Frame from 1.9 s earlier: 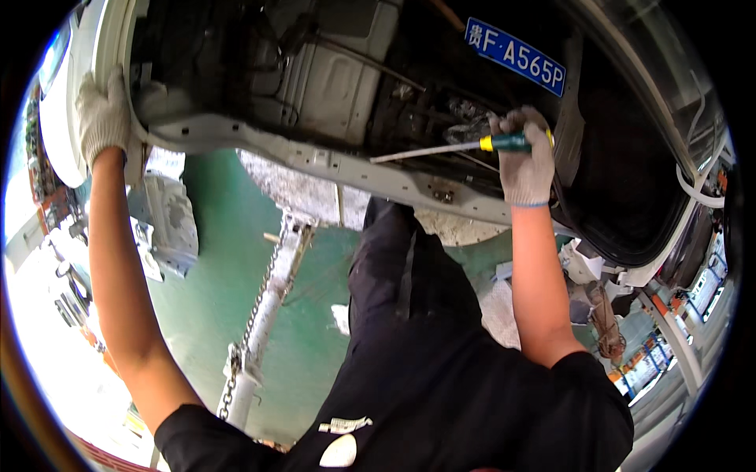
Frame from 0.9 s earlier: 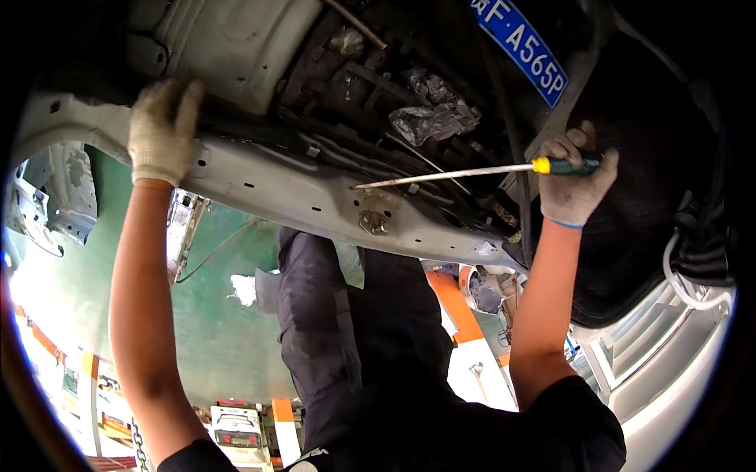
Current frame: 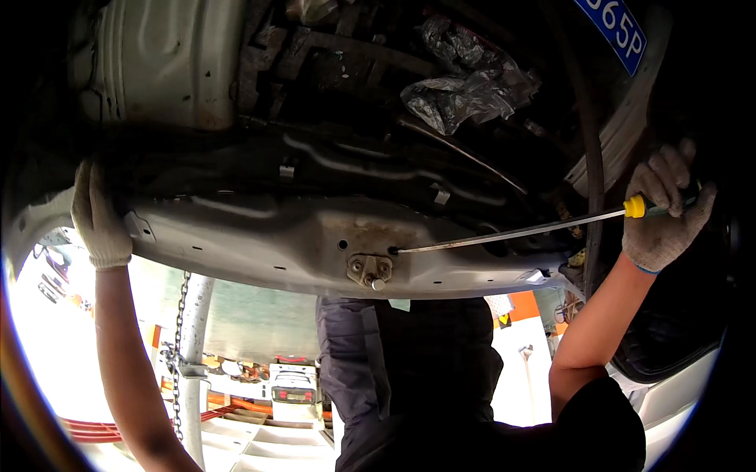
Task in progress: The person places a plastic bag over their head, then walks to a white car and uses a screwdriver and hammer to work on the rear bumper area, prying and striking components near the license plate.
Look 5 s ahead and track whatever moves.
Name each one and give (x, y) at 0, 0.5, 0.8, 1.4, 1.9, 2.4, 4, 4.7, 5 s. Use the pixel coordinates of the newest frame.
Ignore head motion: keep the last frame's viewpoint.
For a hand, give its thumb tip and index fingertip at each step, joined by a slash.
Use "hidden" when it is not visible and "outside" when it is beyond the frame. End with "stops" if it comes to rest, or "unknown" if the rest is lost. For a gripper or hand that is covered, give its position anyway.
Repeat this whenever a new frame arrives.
long screwdriver with green and yellow handle: (567, 223) (558, 219) (597, 163) (614, 47) (577, 34) (533, 91) (516, 128) (526, 110) (533, 130)
left hand: (99, 183)/(92, 158) (122, 116)/(124, 109) (127, 233)/(105, 219) (455, 283)/(423, 268) (482, 272)/(407, 254) (529, 145)/(512, 121) (516, 131)/(515, 123) (534, 128)/(531, 110) (546, 140)/(542, 122)
right hand: (705, 190)/(684, 146) (676, 218)/(653, 190) (682, 161)/(657, 159) (628, 4)/(628, 14) outside outside (705, 201)/(700, 181) unknown

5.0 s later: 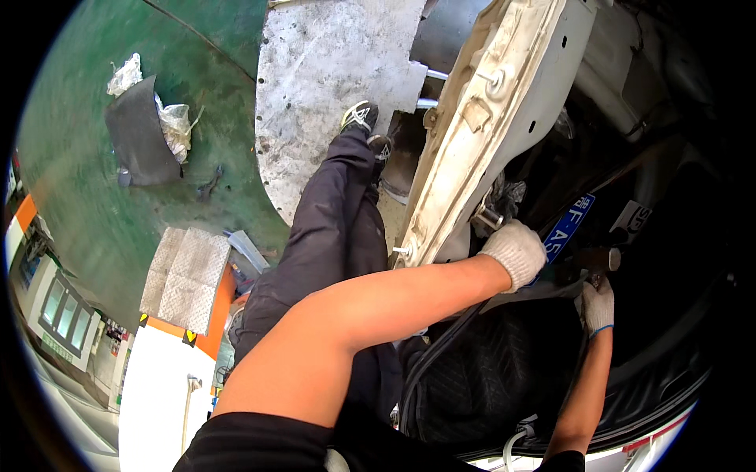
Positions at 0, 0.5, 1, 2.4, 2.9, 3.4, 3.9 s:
long screwdriver with green and yellow handle: (520, 250) (548, 241) (550, 241) (574, 232) (536, 258) (533, 266) (514, 269)
hammer with metal handle: (589, 309) (591, 319) (588, 338) (634, 300) (584, 343) (543, 365) (513, 372)
left hand: (525, 259)/(525, 252) (544, 249)/(543, 241) (545, 252)/(545, 245) (563, 238)/(560, 233) (532, 266)/(532, 261) (522, 269)/(517, 268) (509, 275)/(509, 269)
right hand: (587, 283)/(589, 270) (592, 284)/(591, 283) (594, 302)/(593, 298) (633, 281)/(635, 273) (586, 313)/(589, 305) (546, 328)/(548, 318) (520, 338)/(521, 338)

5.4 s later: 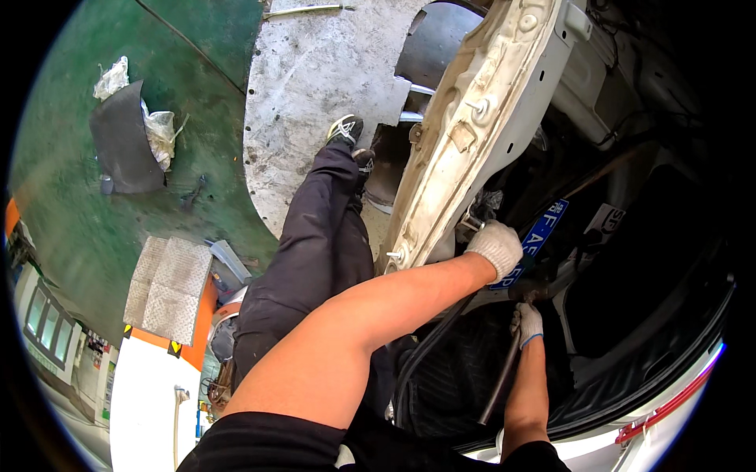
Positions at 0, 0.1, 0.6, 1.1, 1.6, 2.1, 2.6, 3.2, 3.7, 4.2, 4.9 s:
long screwdriver with green and yellow handle: (497, 245) (498, 244) (507, 243) (506, 239) (501, 238) (511, 242) (532, 223) (539, 207) (534, 220) (514, 253) (482, 258)
hammer with metal handle: (517, 342) (521, 322) (539, 317) (541, 300) (554, 279) (554, 307) (549, 302) (600, 248) (596, 239) (544, 307) (499, 329)
left hand: (502, 254)/(499, 249) (504, 250)/(500, 244) (508, 247)/(505, 240) (506, 248)/(503, 241) (504, 249)/(503, 241) (512, 244)/(509, 237) (525, 232)/(520, 226) (535, 219)/(531, 214) (527, 230)/(524, 225) (518, 258)/(513, 250) (488, 281)/(489, 271)
right hand: (519, 304)/(519, 303) (517, 295)/(517, 291) (535, 280)/(534, 283) (542, 269)/(544, 262) (548, 268)/(550, 259) (552, 273)/(553, 262) (547, 270)/(546, 266) (595, 232)/(594, 221) (590, 241)/(589, 223) (539, 277)/(538, 275) (506, 281)/(500, 293)

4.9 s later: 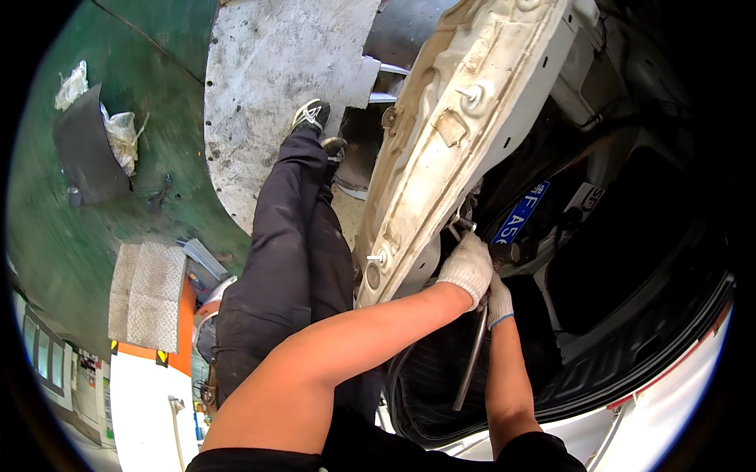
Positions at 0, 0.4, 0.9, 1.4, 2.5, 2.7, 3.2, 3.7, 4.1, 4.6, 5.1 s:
long screwdriver with green and yellow handle: (465, 248) (451, 260) (440, 251) (445, 254) (430, 254) (432, 253) (450, 260) (452, 263) (443, 258) (441, 261) (443, 266)
hammer with metal handle: (484, 316) (462, 332) (454, 350) (453, 359) (467, 285) (457, 280) (461, 287) (464, 285) (441, 265) (441, 261) (481, 259)
left hand: (473, 271)/(473, 261) (464, 280)/(444, 271) (467, 242)/(469, 271) (468, 242)/(469, 274) (459, 246)/(461, 273) (458, 245)/(460, 261) (468, 271)/(436, 249) (444, 236)/(440, 224) (433, 242)/(433, 225) (429, 246)/(427, 229) (435, 249)/(432, 233)
right hand: (489, 267)/(483, 279) (473, 288)/(466, 294) (469, 310)/(467, 315) (458, 322)/(457, 324) (471, 258)/(480, 254) (471, 267)/(477, 259) (444, 292)/(450, 276) (463, 278)/(465, 262) (452, 244)/(473, 239) (457, 241)/(458, 237) (484, 255)/(483, 249)

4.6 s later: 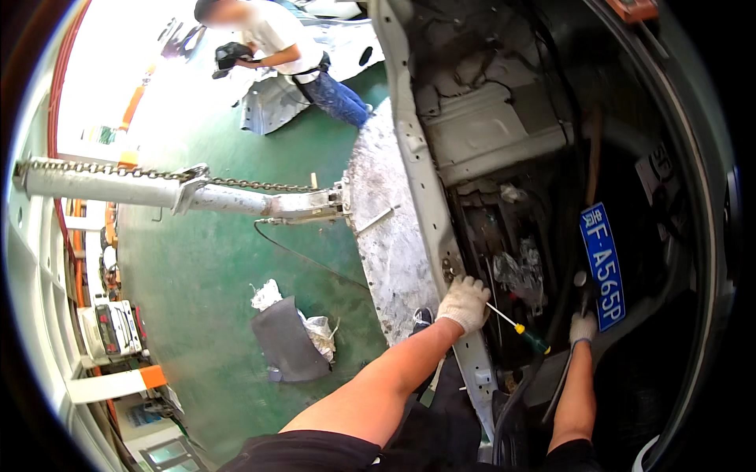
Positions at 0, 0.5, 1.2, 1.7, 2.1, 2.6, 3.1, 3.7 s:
long screwdriver with green and yellow handle: (504, 316) (506, 319) (513, 317) (515, 296) (525, 294) (523, 299) (527, 299) (531, 296)
hammer with metal handle: (573, 336) (594, 308) (568, 291) (578, 267) (582, 259) (588, 247) (596, 246) (634, 325)
left hand: (484, 309)/(478, 299) (489, 308)/(482, 299) (495, 301)/(496, 296) (497, 297)/(499, 287) (494, 294)/(498, 273) (490, 295)/(477, 290) (496, 296)/(485, 290) (502, 291)/(497, 286)
right hand: (575, 310)/(581, 307) (593, 302)/(595, 299) (570, 332)/(565, 332) (592, 290)/(587, 288) (593, 288)/(589, 289) (592, 281)/(583, 284) (605, 238)/(607, 242) (630, 295)/(627, 304)

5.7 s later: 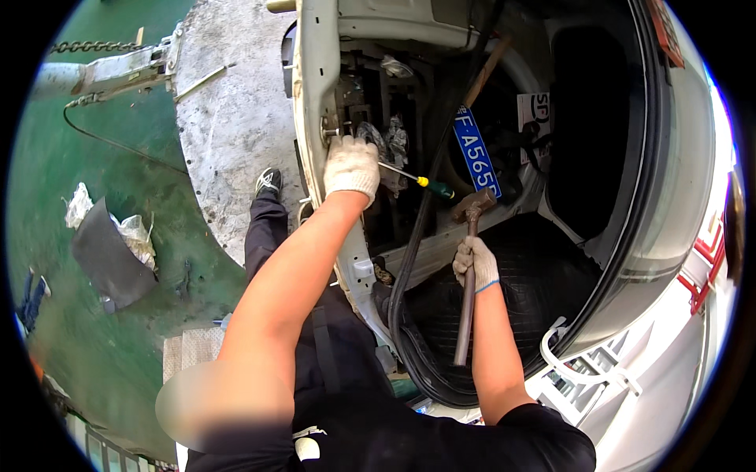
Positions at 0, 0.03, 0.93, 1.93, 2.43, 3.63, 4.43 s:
hammer with metal handle: (470, 265) (473, 262) (478, 253) (479, 252) (474, 254) (454, 277) (456, 269)
left hand: (368, 156)/(367, 155) (368, 156)/(367, 155) (430, 166)/(435, 163) (434, 161)/(442, 168) (431, 158)/(438, 164) (464, 188)/(476, 187) (427, 154)/(443, 167)
right hand: (465, 237)/(464, 242) (468, 234)/(468, 240) (470, 232)/(468, 233) (473, 240)/(468, 238) (465, 239)/(461, 238) (444, 256)/(447, 258) (450, 256)/(453, 256)

